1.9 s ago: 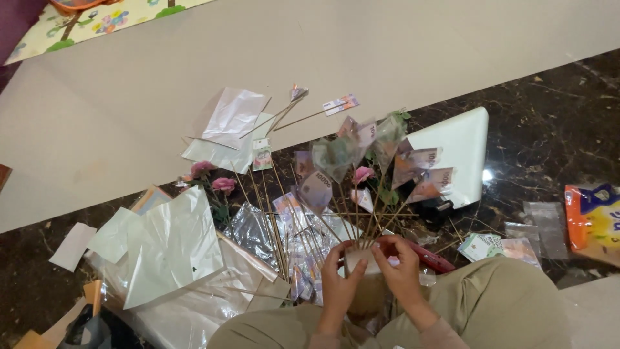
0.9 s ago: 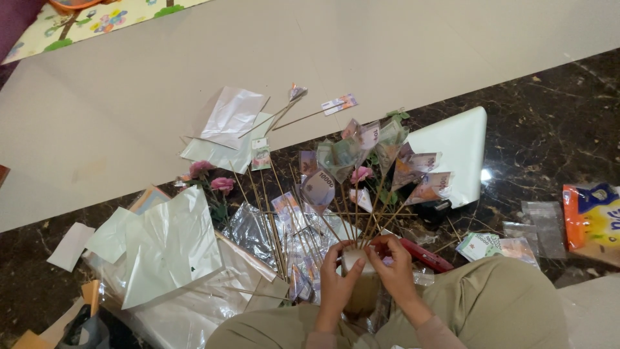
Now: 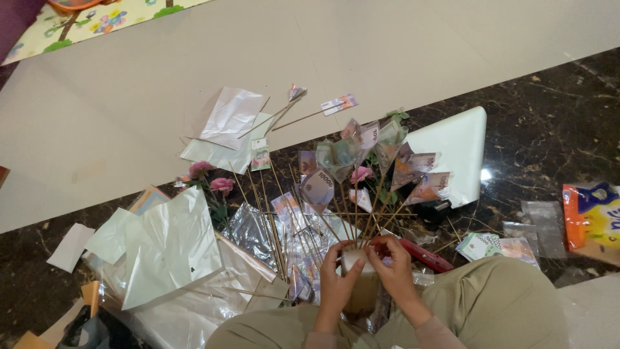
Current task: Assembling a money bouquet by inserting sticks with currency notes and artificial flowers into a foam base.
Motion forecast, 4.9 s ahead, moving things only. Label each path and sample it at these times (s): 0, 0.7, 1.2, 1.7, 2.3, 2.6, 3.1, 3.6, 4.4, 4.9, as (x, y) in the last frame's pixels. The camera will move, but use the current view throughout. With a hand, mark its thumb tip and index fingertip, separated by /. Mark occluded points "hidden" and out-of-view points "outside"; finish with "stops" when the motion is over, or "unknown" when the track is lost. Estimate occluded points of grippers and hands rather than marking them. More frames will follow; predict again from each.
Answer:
white foam block base with money sticks: (359, 279) (360, 279) (356, 282) (357, 286) (355, 284) (352, 287) (350, 294) (361, 276) (355, 276) (355, 276)
purple banknote cone on a stick: (317, 188) (316, 188) (299, 227) (296, 243) (284, 247) (278, 248) (254, 281) (302, 172) (291, 187) (292, 187)
purple banknote cone on a stick: (307, 161) (308, 162) (280, 200) (272, 208) (258, 208) (248, 205) (163, 191) (272, 186) (282, 209) (282, 209)
purple banknote cone on a stick: (430, 186) (430, 187) (410, 184) (415, 199) (411, 201) (408, 203) (388, 213) (415, 173) (403, 180) (407, 181)
left hand: (363, 262)/(350, 242) (362, 263)/(350, 242) (337, 255)/(339, 247) (337, 262)/(338, 259) (333, 260)/(334, 258) (328, 257)/(328, 256) (290, 238)/(284, 229) (292, 251)/(290, 243) (334, 248)/(331, 245) (334, 248)/(330, 246)
right hand: (367, 253)/(370, 245) (367, 252)/(370, 248) (358, 257)/(364, 245) (360, 281)/(356, 252) (359, 304)/(358, 255) (356, 305)/(349, 256) (354, 313)/(344, 266) (351, 271)/(358, 240) (345, 280)/(351, 243) (345, 282)/(351, 240)

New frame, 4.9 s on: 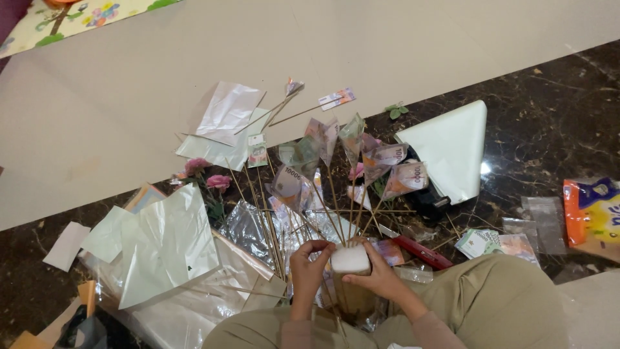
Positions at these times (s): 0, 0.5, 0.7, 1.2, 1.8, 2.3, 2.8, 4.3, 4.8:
white foam block base with money sticks: (355, 275) (354, 275) (354, 275) (354, 274) (354, 275) (352, 272) (358, 271) (342, 265) (346, 263)
pink artificial flower sprig: (359, 172) (359, 172) (359, 172) (359, 172) (359, 172) (359, 172) (359, 172) (359, 172) (353, 161)
purple banknote cone on a stick: (291, 186) (291, 187) (292, 190) (291, 186) (291, 186) (296, 184) (309, 210) (245, 212) (277, 219)
purple banknote cone on a stick: (406, 179) (406, 178) (406, 178) (407, 177) (407, 177) (416, 182) (443, 206) hidden hidden
left hand: (333, 247)/(329, 245) (333, 247)/(330, 245) (333, 248)/(331, 245) (334, 248)/(332, 243) (335, 248)/(332, 244) (355, 265)/(340, 234) (366, 275)/(354, 239) (343, 267)/(326, 236) (355, 268)/(334, 237)
right hand: (344, 282)/(351, 240) (345, 281)/(350, 239) (345, 281)/(350, 241) (346, 279)/(351, 243) (346, 279)/(351, 243) (350, 277)/(352, 237) (371, 245)/(368, 240) (386, 223)/(388, 213) (384, 226)/(382, 220)

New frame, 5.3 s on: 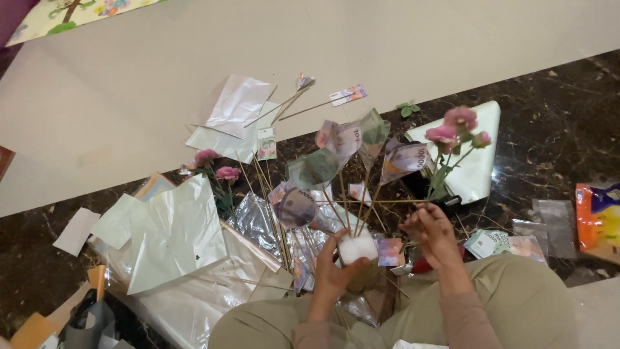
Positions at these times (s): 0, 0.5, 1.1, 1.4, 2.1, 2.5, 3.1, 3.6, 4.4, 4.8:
white foam block base with money sticks: (359, 260) (363, 260) (362, 261) (362, 261) (356, 264) (354, 266) (352, 268) stops
pink artificial flower sprig: (450, 145) (445, 139) (533, 174) (460, 159) (443, 157) (424, 157) (421, 155) (420, 154) (418, 157) (413, 159)
purple banknote cone on a stick: (294, 207) (303, 205) (301, 205) (303, 205) (300, 205) (304, 206) (280, 208) (209, 218) (236, 203) (244, 192)
left hand: (368, 262)/(347, 230) (371, 263)/(352, 230) (371, 264)/(353, 231) (373, 266)/(355, 232) (344, 244)/(344, 239) (342, 246)/(343, 240) (332, 243)/(331, 239) (308, 237)/(308, 229) (317, 236)/(317, 233) (319, 234)/(319, 230)
right hand: (423, 212)/(421, 206) (407, 230)/(405, 220) (403, 238)/(389, 230) (380, 248)/(378, 236) (367, 257)/(372, 231) (364, 260)/(368, 240) (359, 261)/(364, 242) (359, 263)/(362, 241) stops

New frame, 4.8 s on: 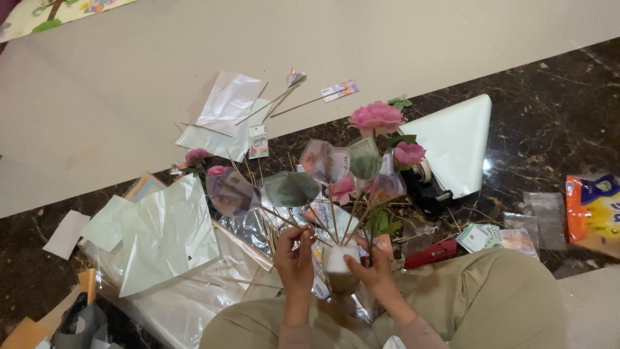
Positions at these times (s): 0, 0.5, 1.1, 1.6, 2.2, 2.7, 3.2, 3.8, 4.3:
purple banknote cone on a stick: (232, 194) (245, 197) (225, 205) (251, 176) (254, 173) (248, 177) (255, 195) (254, 196) (267, 196)
left hand: (308, 234)/(308, 230) (314, 235)/(313, 230) (312, 242)/(313, 234) (324, 247)/(325, 240) (327, 248)/(328, 244) (322, 245)/(324, 240) (325, 249)/(329, 243) (321, 244)/(324, 238) (327, 245)/(331, 241)

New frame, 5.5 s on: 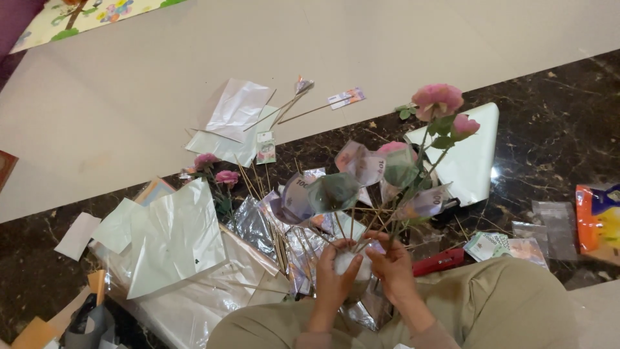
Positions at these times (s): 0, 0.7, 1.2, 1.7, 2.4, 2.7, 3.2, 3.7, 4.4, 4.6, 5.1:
pink artificial flower sprig: (431, 141) (397, 126) (398, 126) (402, 128) (499, 151) (542, 200) (538, 186) (539, 177) (542, 179) (542, 188) (538, 201)
purple banknote cone on a stick: (296, 197) (298, 194) (296, 195) (294, 194) (288, 188) (288, 187) (293, 191) (284, 190) (297, 191) (308, 198) (312, 197)
left hand: (359, 259)/(351, 243) (360, 258)/(351, 242) (359, 258)/(351, 242) (358, 256)/(351, 243) (370, 271)/(348, 238) (371, 269)/(345, 235) (375, 272)/(351, 240) (371, 269)/(347, 240) (375, 277)/(352, 240) stops
right hand: (369, 253)/(370, 237) (362, 245)/(364, 238) (361, 245)/(362, 239) (362, 246)/(361, 239) (416, 233)/(407, 223) (410, 233)/(402, 230) (395, 233)/(394, 231) (393, 230)/(391, 228) (391, 233)/(386, 233) (393, 235)/(388, 233) (387, 236)/(386, 237)

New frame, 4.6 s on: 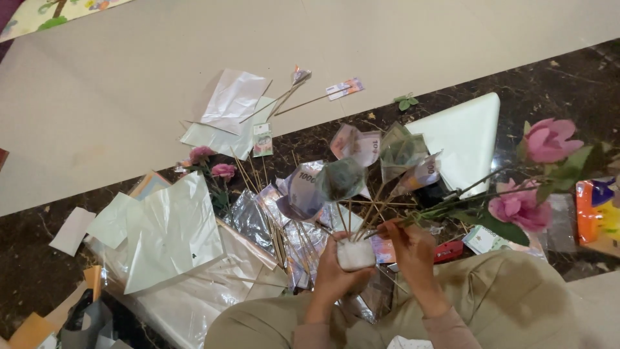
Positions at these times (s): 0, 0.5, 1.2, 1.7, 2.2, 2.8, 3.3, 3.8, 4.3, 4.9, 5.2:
white foam block base with money sticks: (356, 260) (355, 259) (352, 259) (354, 260) (354, 261) (343, 255) (283, 261) (261, 264) (304, 257) (350, 263) (356, 265)
pink artificial flower sprig: (538, 179) (533, 193) (539, 214) (520, 183) (545, 190) (388, 157) (363, 179) stops
purple banknote cone on a stick: (303, 192) (307, 191) (298, 185) (310, 197) (310, 195) (234, 179) (81, 211) (46, 251) (138, 200) (274, 153) (262, 158)
pale banknote cone on a stick: (356, 186) (356, 186) (356, 186) (356, 186) (356, 186) (356, 186) (356, 186) (351, 189) (350, 162) (349, 185) (349, 185)
left hand: (372, 275)/(350, 236) (371, 273)/(348, 234) (369, 272)/(340, 228) (371, 271)/(349, 242) (370, 274)/(347, 239) (354, 253)/(321, 226) (284, 257)/(245, 237) (258, 255)/(221, 248) (305, 253)/(273, 232) (360, 254)/(326, 226) (339, 241)/(320, 224)
right hand: (388, 228)/(383, 226) (383, 230)/(381, 231) (385, 231)/(380, 231) (381, 232)/(377, 234) (398, 225)/(390, 226) (404, 226)/(397, 222) (398, 241)/(404, 217) (374, 268)/(378, 264) (373, 245)/(374, 245) (377, 242)/(368, 240) (363, 270)/(367, 242)

